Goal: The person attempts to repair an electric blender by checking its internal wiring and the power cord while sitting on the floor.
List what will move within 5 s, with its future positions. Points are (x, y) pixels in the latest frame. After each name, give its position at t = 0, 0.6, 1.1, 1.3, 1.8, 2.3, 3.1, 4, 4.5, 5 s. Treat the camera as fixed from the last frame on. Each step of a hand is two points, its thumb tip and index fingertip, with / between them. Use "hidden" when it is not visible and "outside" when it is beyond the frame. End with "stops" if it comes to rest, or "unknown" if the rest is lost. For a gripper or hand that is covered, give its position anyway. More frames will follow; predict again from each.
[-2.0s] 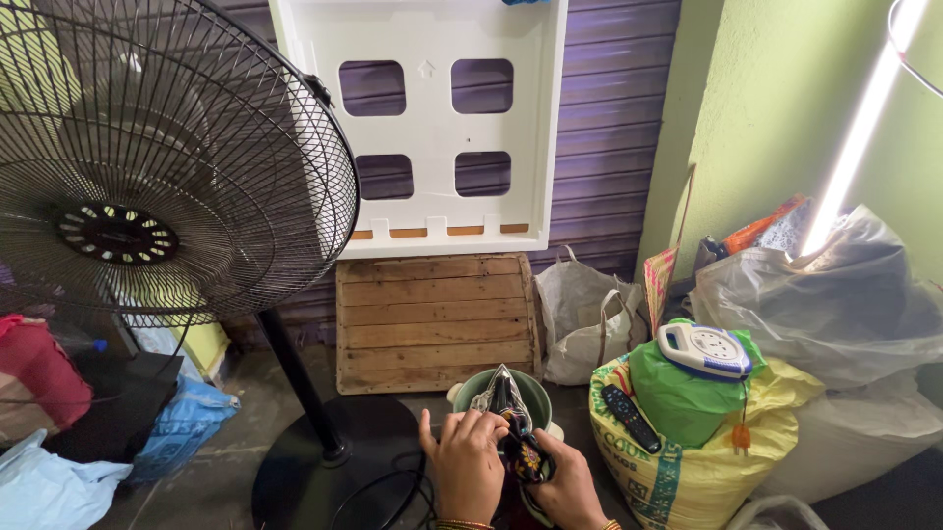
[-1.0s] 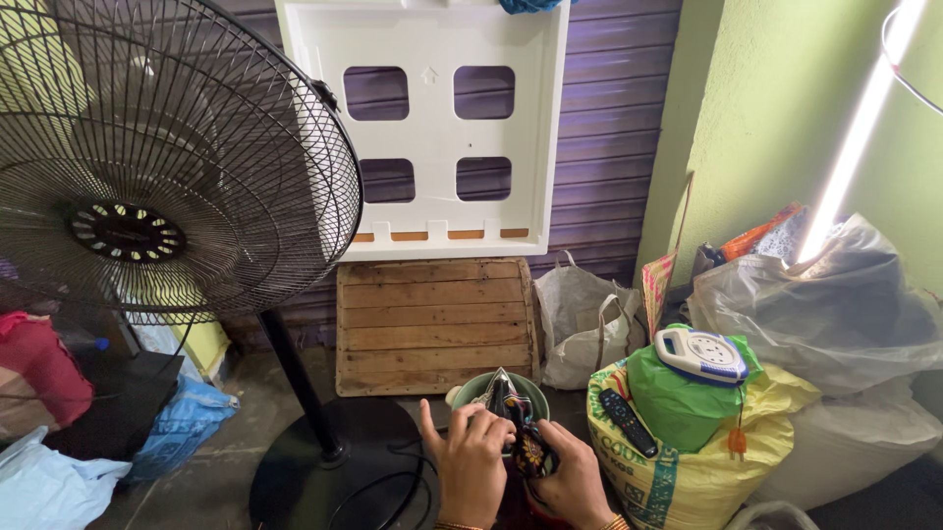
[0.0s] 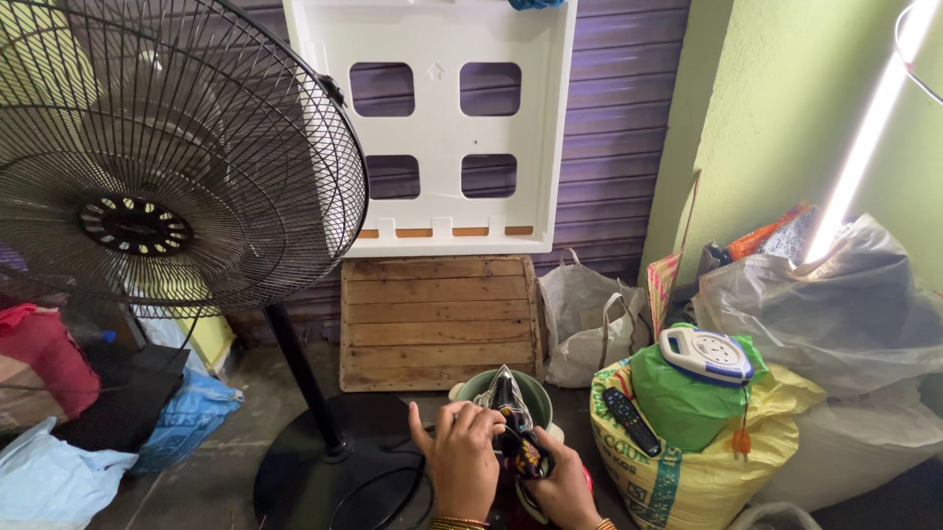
left hand: (500, 423)/(499, 422) (512, 434)/(508, 434) (500, 430)/(500, 432) (506, 429)/(503, 436) (501, 425)/(500, 420) (513, 437)/(505, 436) (511, 430)/(502, 434) (508, 437)/(500, 437) stops

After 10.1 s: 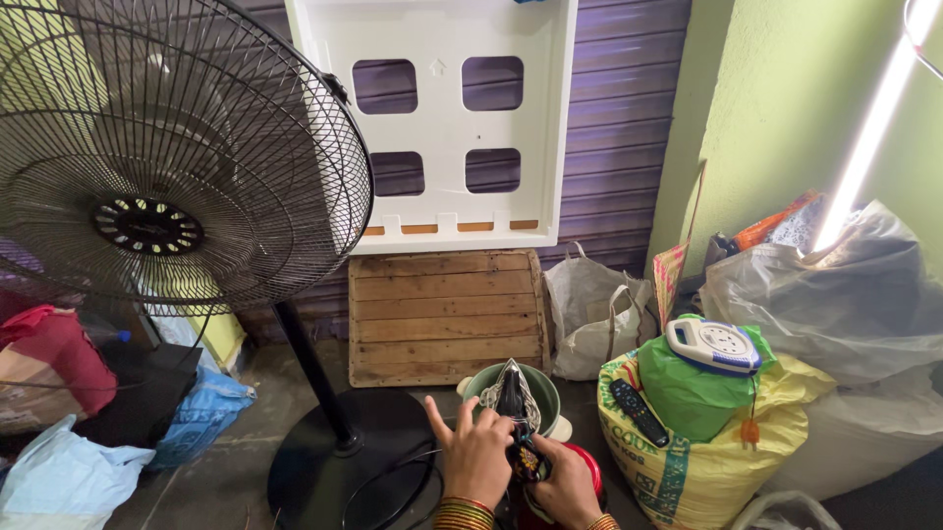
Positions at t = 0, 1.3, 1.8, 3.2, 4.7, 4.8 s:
left hand: (507, 435)/(511, 425) (506, 431)/(506, 431) (506, 433)/(504, 437) (501, 448)/(504, 452) stops

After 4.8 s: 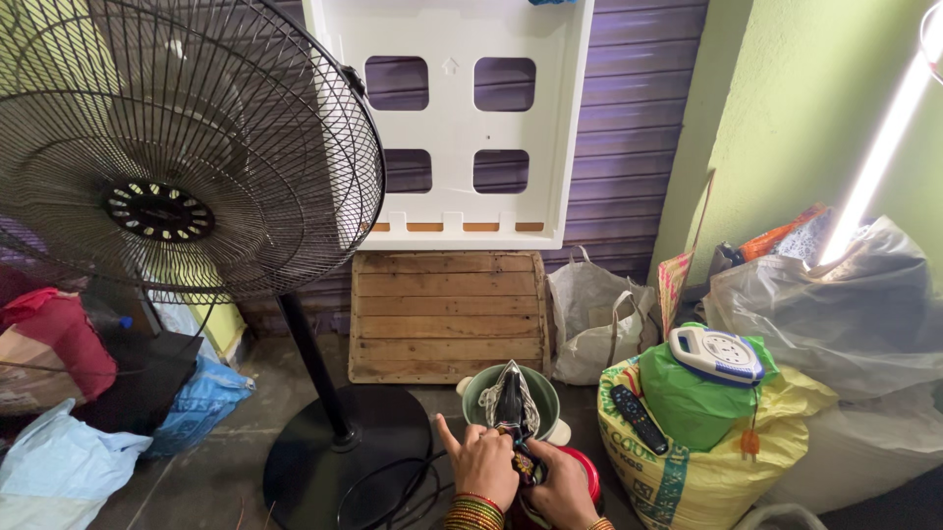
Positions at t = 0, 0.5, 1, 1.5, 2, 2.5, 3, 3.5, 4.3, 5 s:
small black blender part with wiring: (526, 464) (527, 468) (525, 472) (524, 469) (526, 471) (526, 471) (532, 473) (534, 477) (529, 482) (524, 487)
right hand: (535, 484)/(531, 440) (527, 487)/(531, 444) (525, 491)/(526, 449) (528, 486)/(527, 445) (525, 491)/(528, 444) (519, 493)/(526, 447) (533, 487)/(537, 448) (532, 498)/(537, 451) (526, 500)/(533, 457) (531, 506)/(529, 466)

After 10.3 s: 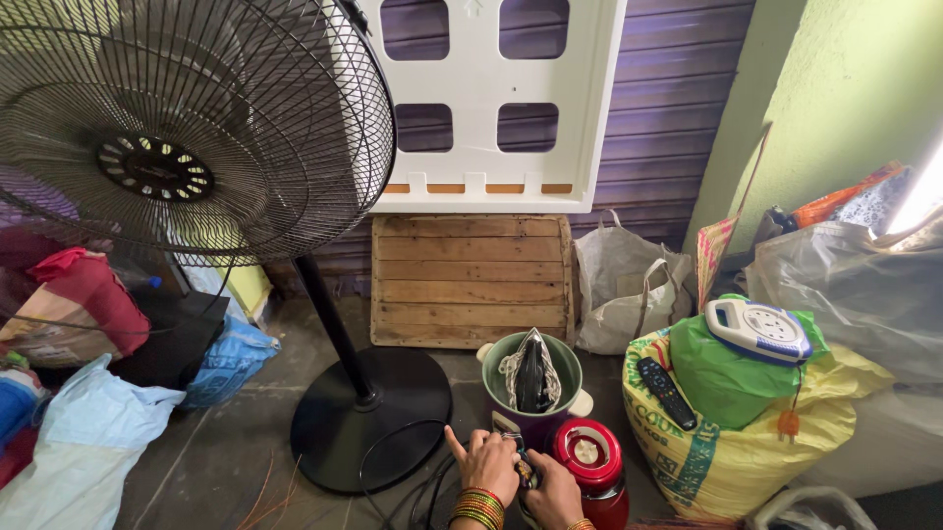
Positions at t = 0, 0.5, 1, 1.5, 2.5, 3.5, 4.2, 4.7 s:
small black blender part with wiring: (526, 470) (527, 480) (528, 484) (524, 480) (519, 478) (518, 483) (515, 485) (525, 490)
left hand: (514, 455)/(511, 456) (515, 459)/(511, 461) (516, 458)/(512, 462) (512, 461)/(509, 460) (506, 460)/(507, 459) (505, 469)/(500, 465) (502, 470)/(497, 467) (513, 471)/(504, 475)
right hand: (533, 487)/(532, 451) (529, 494)/(530, 459) (523, 496)/(528, 456) (528, 493)/(527, 456) (528, 497)/(525, 457) (522, 499)/(521, 459) (525, 508)/(521, 467) (515, 501)/(519, 471)

